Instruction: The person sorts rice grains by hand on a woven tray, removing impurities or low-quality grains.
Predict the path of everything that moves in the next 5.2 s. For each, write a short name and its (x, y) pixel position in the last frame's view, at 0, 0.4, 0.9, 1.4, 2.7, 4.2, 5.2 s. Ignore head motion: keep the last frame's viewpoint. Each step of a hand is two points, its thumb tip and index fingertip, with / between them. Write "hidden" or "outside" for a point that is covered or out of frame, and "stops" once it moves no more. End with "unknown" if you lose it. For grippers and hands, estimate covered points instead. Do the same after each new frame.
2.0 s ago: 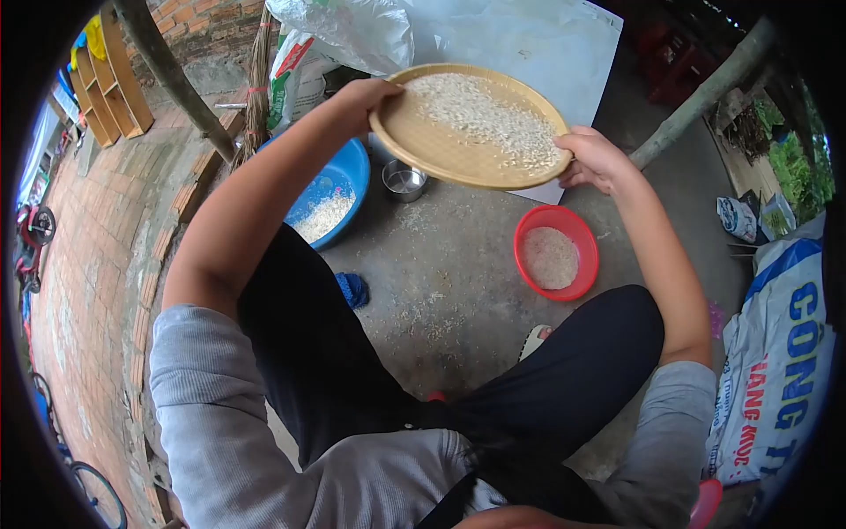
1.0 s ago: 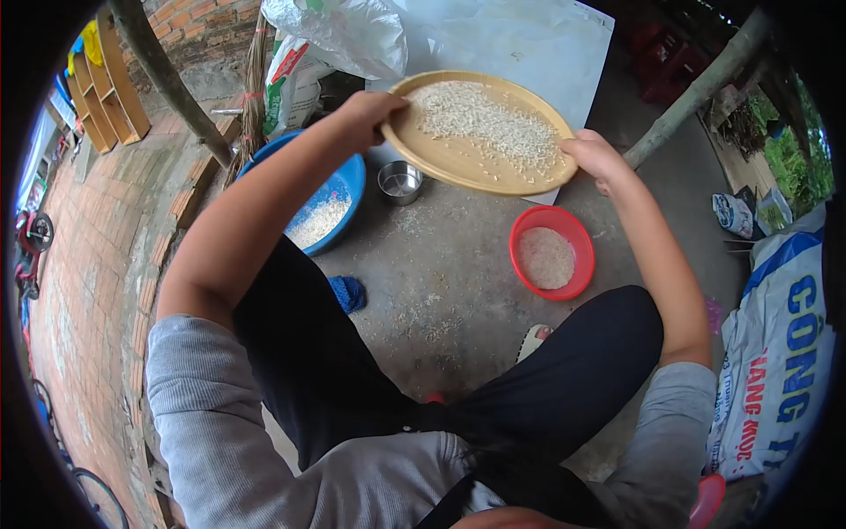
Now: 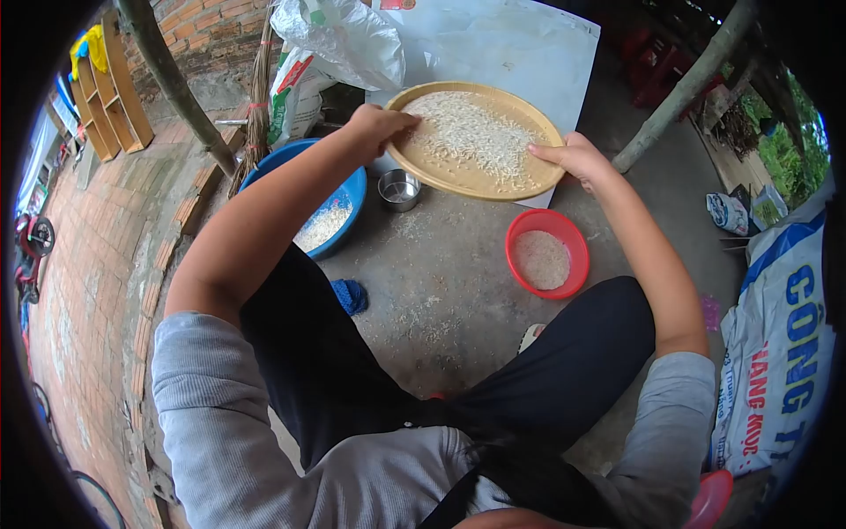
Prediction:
round woven tray: (475, 140) (503, 147) (515, 142) (491, 146) (414, 252) (436, 272) (436, 272)
left hand: (422, 118)/(406, 125) (443, 131)/(417, 131) (298, 494)/(308, 482) (329, 141)/(341, 126) (368, 241)/(372, 241) (398, 245)/(388, 237) (450, 254)/(443, 233)
right hand: (532, 146)/(536, 150) (572, 142)/(566, 140) (588, 141)/(584, 143) (562, 143)/(560, 144) (472, 235)/(481, 226) (451, 262)/(463, 246) (455, 261)/(466, 248)

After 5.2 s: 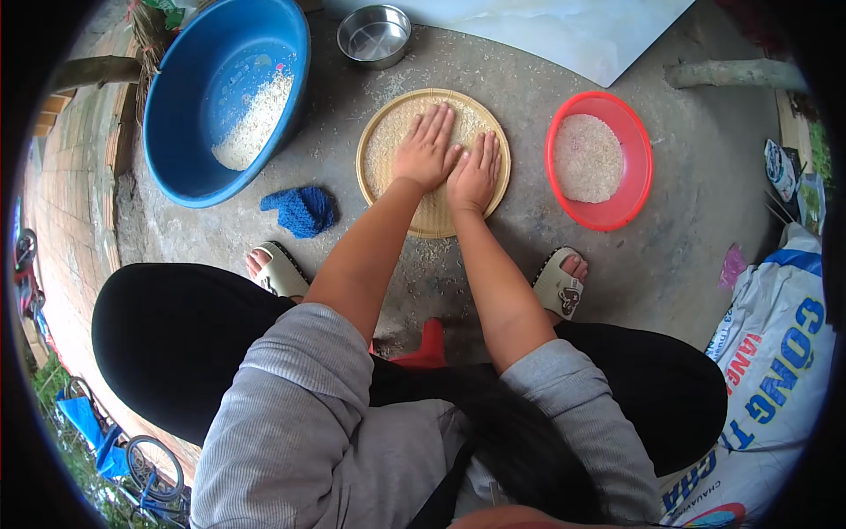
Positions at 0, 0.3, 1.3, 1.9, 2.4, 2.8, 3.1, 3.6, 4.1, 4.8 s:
left hand: (459, 145)/(448, 110) (461, 172)/(469, 142) (456, 105)/(454, 137) (459, 117)/(444, 170) (463, 142)/(461, 135) (422, 141)/(440, 152) (399, 128)/(415, 140) (304, 97)/(308, 132) (173, 121)/(174, 119) (431, 145)/(416, 112)
right hand: (466, 153)/(484, 134) (472, 154)/(486, 134) (465, 142)/(432, 134) (445, 150)/(427, 145) (453, 142)/(447, 156) (426, 151)/(421, 166) (400, 172)/(405, 171) (453, 171)/(485, 153) (453, 160)/(485, 145) (463, 161)/(482, 144)

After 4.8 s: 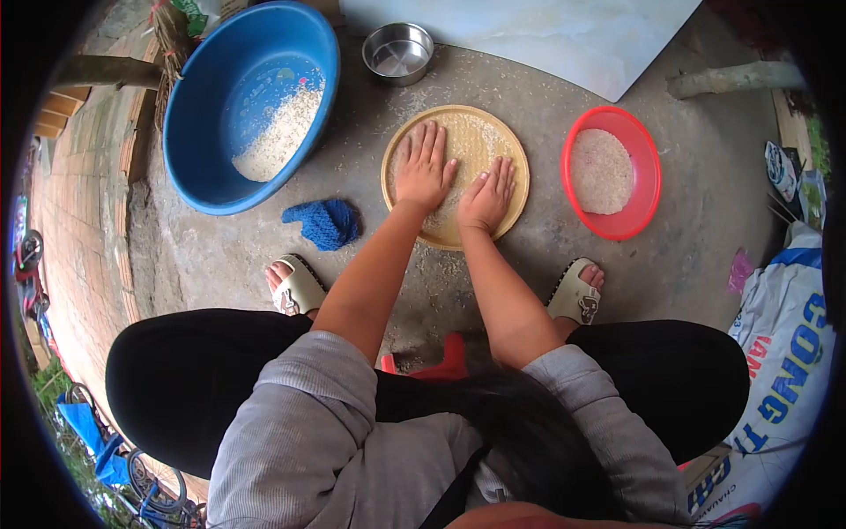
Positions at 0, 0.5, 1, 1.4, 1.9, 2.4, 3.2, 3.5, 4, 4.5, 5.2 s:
left hand: (455, 160)/(440, 128) (476, 191)/(480, 159) (447, 201)/(450, 192) (458, 171)/(450, 147) (439, 193)/(434, 187) (466, 220)/(469, 198) (458, 226)/(459, 193) (433, 233)/(439, 212) (472, 196)/(469, 174) (461, 219)/(467, 208) (477, 174)/(460, 139)
right hand: (485, 175)/(502, 159) (515, 175)/(522, 161) (493, 163)/(487, 168) (491, 164)/(477, 171) (497, 174)/(480, 174) (512, 167)/(500, 171) (507, 171)/(496, 171) (504, 180)/(495, 177) (491, 172)/(474, 172) (505, 183)/(493, 180) (512, 175)/(512, 190)

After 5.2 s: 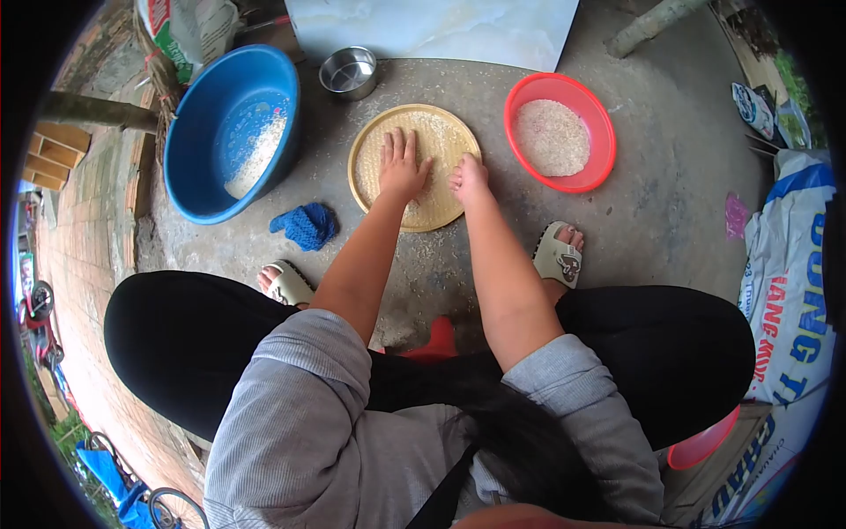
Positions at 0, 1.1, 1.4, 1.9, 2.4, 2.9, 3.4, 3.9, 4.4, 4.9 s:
left hand: (430, 158)/(409, 130) (436, 183)/(439, 180) (436, 159)/(435, 137) (420, 205)/(424, 197) (442, 187)/(439, 155) (428, 168)/(429, 164) (375, 132)/(390, 138) (251, 121)/(258, 110) (210, 139)/(194, 145) (403, 154)/(389, 131)
right hand: (463, 154)/(465, 166) (481, 141)/(475, 152) (454, 143)/(441, 142) (477, 162)/(475, 164) (471, 155)/(465, 158) (459, 163)/(448, 163) (392, 128)/(384, 144) (231, 136)/(228, 132) (351, 107)/(353, 82) (437, 149)/(437, 128)

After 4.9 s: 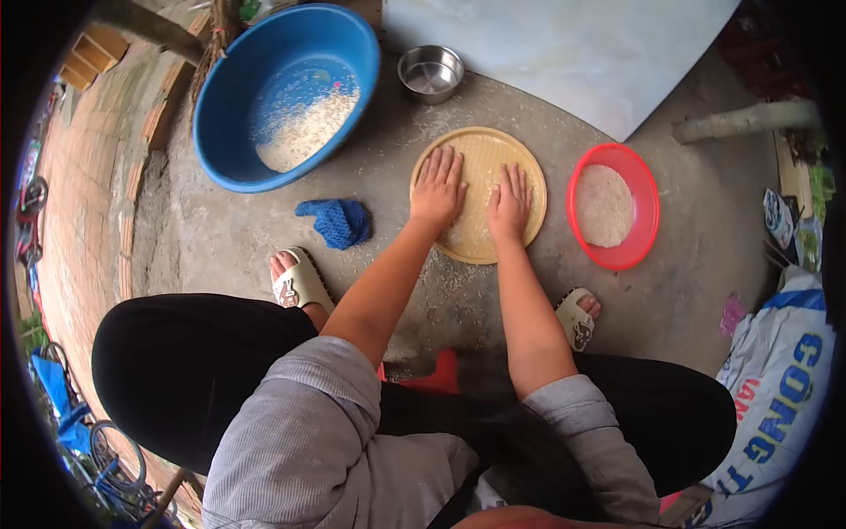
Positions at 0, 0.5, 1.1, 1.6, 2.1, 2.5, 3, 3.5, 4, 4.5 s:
round woven tray: (477, 194) (477, 194) (470, 202) (525, 118) (591, 80) (537, 63) (584, 19) (560, 38) outside (603, 47)
left hand: (465, 181)/(458, 153) (508, 215)/(511, 185) (416, 169)/(412, 156) (446, 51)/(445, 45) outside outside outside outside outside outside
right hand: (498, 187)/(506, 166) (517, 181)/(513, 170) (540, 209)/(542, 212) (623, 149)/(620, 163) (733, 133)/(711, 146) (696, 132)/(673, 145) (719, 95)/(697, 115) (674, 64)/(662, 77) (679, 42)/(661, 68) (722, 76)/(719, 83)

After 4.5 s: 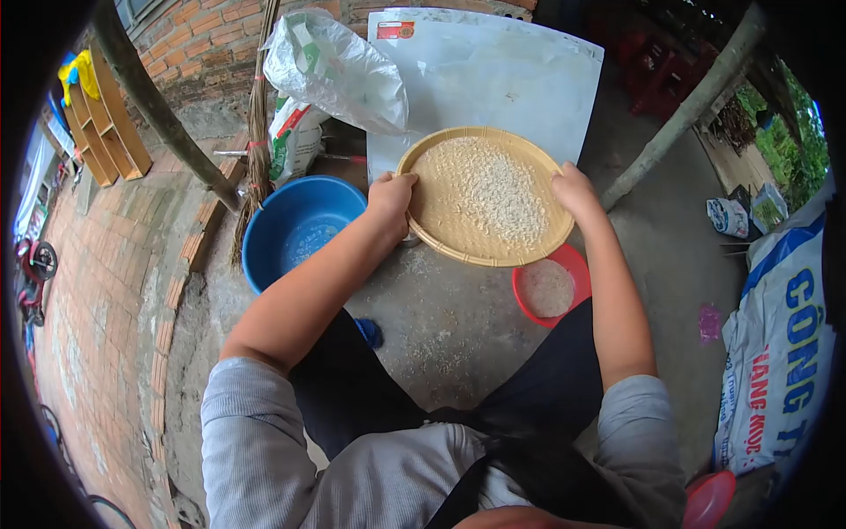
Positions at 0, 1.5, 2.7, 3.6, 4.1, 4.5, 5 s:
round woven tray: (484, 196) (440, 193) (472, 184) (437, 174) (477, 185) (484, 190) (454, 176)
left hand: (412, 172)/(410, 174) (377, 165)/(385, 170) (398, 164)/(399, 162) (369, 148)/(368, 151) (407, 164)/(405, 165) (412, 168)/(412, 169) (384, 153)/(393, 160)
right hand: (552, 174)/(559, 176) (528, 193)/(535, 190) (540, 166)/(536, 175) (521, 165)/(534, 168) (549, 174)/(552, 164) (553, 179)/(558, 170) (543, 175)/(548, 166)

